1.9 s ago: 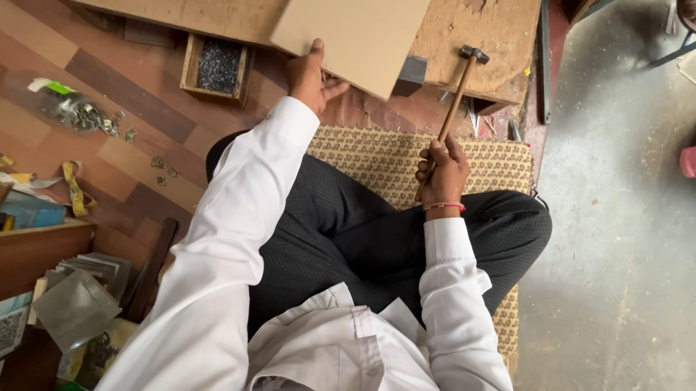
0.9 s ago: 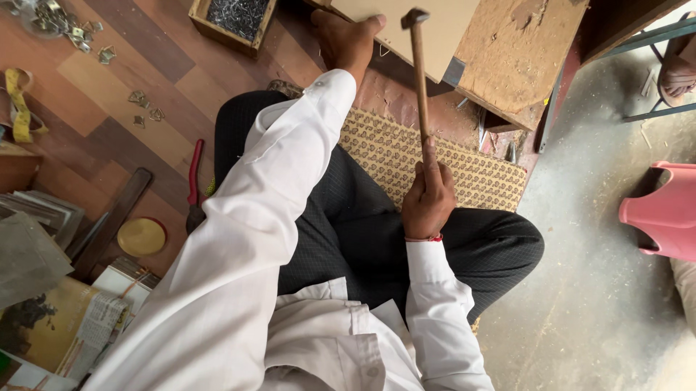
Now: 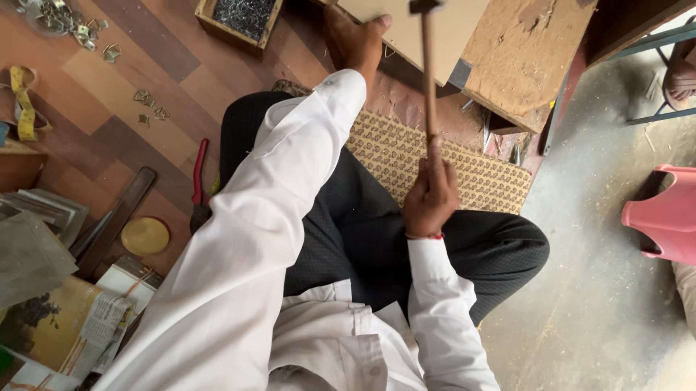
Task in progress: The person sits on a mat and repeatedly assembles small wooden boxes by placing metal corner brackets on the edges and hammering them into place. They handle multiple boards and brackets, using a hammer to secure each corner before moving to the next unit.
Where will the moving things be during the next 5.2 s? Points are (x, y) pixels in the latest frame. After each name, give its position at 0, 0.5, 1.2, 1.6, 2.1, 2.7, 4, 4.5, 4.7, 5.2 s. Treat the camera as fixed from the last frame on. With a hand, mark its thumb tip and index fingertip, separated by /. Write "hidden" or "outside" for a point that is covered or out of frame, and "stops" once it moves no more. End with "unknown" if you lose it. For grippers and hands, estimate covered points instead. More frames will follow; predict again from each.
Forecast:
wooden-handled hammer: (431, 92) (440, 85) (467, 120) (460, 124) (458, 130) (456, 138) (477, 108) (478, 109) (490, 104) (491, 117)
tan fibreboard panel: (419, 24) (419, 28) (417, 12) outside (506, 65) outside hidden hidden hidden hidden
left hand: (387, 16)/(351, 6) (386, 15)/(354, 4) (377, 13)/(352, 18) outside (422, 108)/(432, 92) outside outside outside outside outside
right hand: (425, 158)/(437, 136) (425, 156)/(439, 138) (445, 159)/(455, 142) (445, 154)/(459, 149) (526, 130)/(526, 119) (517, 130)/(509, 123) (459, 122)/(464, 111) (463, 112)/(470, 105) (476, 105)/(490, 102) (486, 109)/(493, 104)

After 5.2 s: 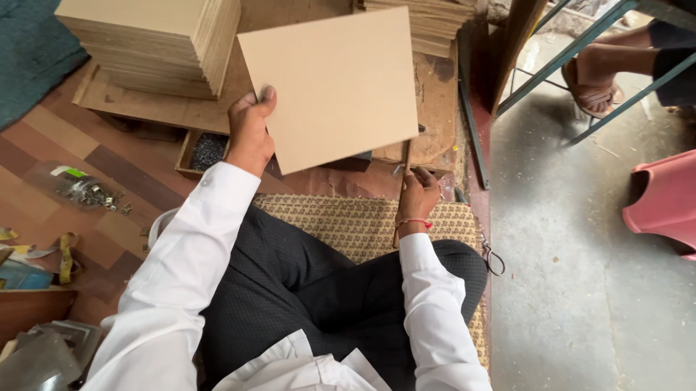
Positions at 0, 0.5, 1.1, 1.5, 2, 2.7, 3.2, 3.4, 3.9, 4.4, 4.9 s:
tan fibreboard panel: (332, 89) (327, 108) (331, 121) (334, 124) (337, 115) (326, 104) stops
left hand: (272, 86)/(278, 82) (320, 148)/(343, 141) (294, 150)/(289, 132) (299, 149)/(294, 134) (302, 143)/(296, 130) (241, 179)/(225, 167) (140, 231)/(141, 224) (152, 230)/(150, 224) (183, 173)/(183, 169) (334, 177)/(333, 179) (249, 134)/(247, 127)
right hand: (410, 170)/(417, 166) (397, 174)/(399, 169) (370, 156)/(369, 149) (368, 162)/(373, 149) (369, 154)/(373, 140) (338, 215)/(338, 217) (327, 231)/(331, 236) (334, 231)/(334, 235) (315, 239)/(326, 239) (336, 182)/(335, 176) (339, 188)/(337, 191)

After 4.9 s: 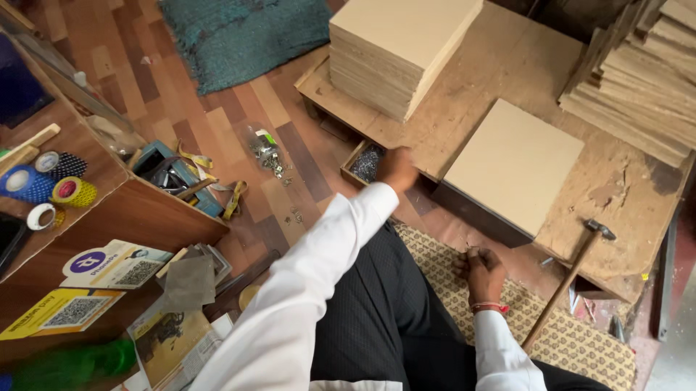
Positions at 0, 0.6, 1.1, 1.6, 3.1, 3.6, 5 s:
left hand: (411, 164)/(413, 157) (374, 169)/(376, 167) (373, 172)/(376, 170) (376, 164)/(376, 164) (491, 204)/(495, 204) (487, 205)/(491, 208) (484, 203)/(490, 209)
right hand: (473, 251)/(468, 252) (472, 251)/(467, 252) (469, 252)/(467, 250) (471, 250)/(469, 253) (500, 219)/(493, 218) (495, 219)/(492, 220) (543, 295)/(541, 291)

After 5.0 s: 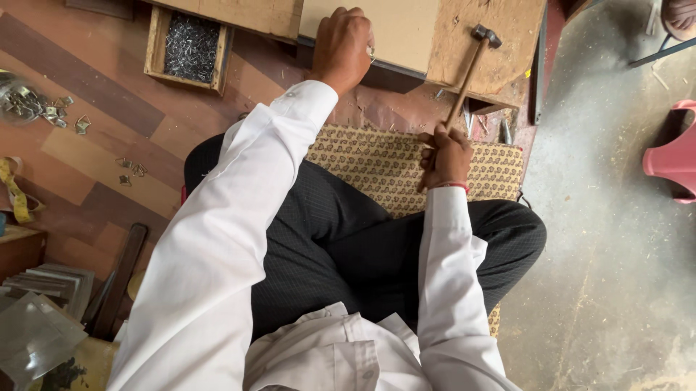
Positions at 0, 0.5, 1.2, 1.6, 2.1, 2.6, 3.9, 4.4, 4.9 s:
wooden-handled hammer: (457, 106) (404, 105) (394, 111) (408, 112) (415, 106) (396, 101) (412, 122) (411, 123) (421, 125)
left hand: (356, 41)/(364, 47) (361, 39)/(364, 44) (358, 36)/(360, 40) (360, 45)/(362, 40) (363, 52)/(361, 37) (355, 38)/(362, 25) (222, 51)/(221, 46) (301, 43)/(301, 42) (356, 43)/(355, 43)
right hand: (440, 126)/(436, 122) (406, 160)/(420, 133) (396, 165)/(407, 139) (396, 164)/(412, 141) (399, 165)/(418, 142) (397, 161)/(406, 138) (396, 146)/(403, 130) (399, 141)/(394, 135) (408, 148)/(408, 134)

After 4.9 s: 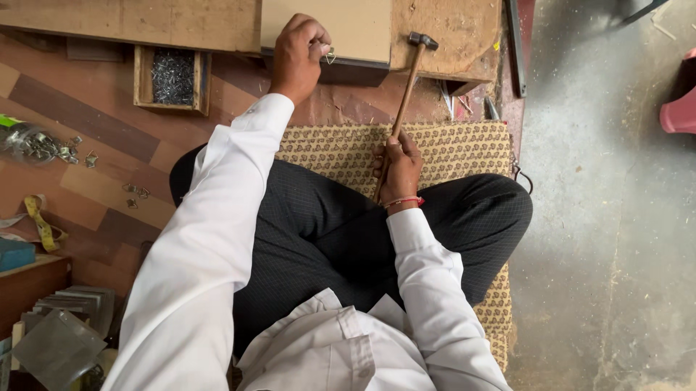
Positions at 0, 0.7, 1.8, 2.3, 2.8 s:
wooden-handled hammer: (400, 114) (409, 110) (418, 106) stops
right hand: (391, 139)/(391, 126) (392, 136)/(406, 124) (340, 65)/(334, 74) stops

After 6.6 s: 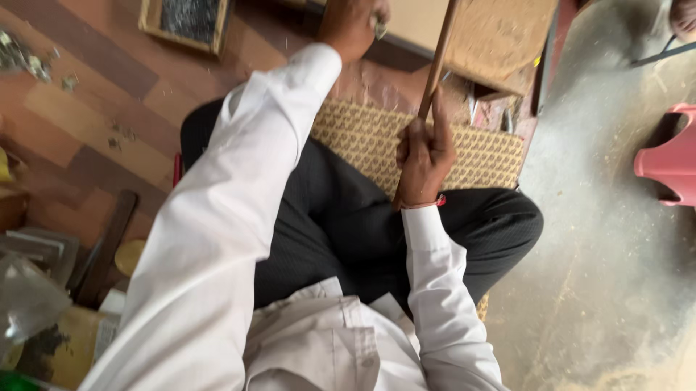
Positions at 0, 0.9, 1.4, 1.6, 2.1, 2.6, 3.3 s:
wooden-handled hammer: (427, 98) (396, 97) (396, 98) (423, 91) (459, 107) (445, 115) (446, 91)
tan fibreboard panel: (408, 15) (396, 20) (395, 21) (394, 30) (380, 5) outside (401, 8)
left hand: (375, 12)/(385, 12) (364, 18)/(361, 32) (359, 17)/(363, 28) (364, 12)/(362, 28) (373, 24)/(368, 39) (371, 11)/outside (359, 6)/outside
right hand: (416, 125)/(438, 96) (392, 136)/(399, 110) (399, 141)/(400, 104) (408, 133)/(421, 106) (453, 123)/(467, 98) (442, 124)/(458, 105) (424, 141)/(441, 122)

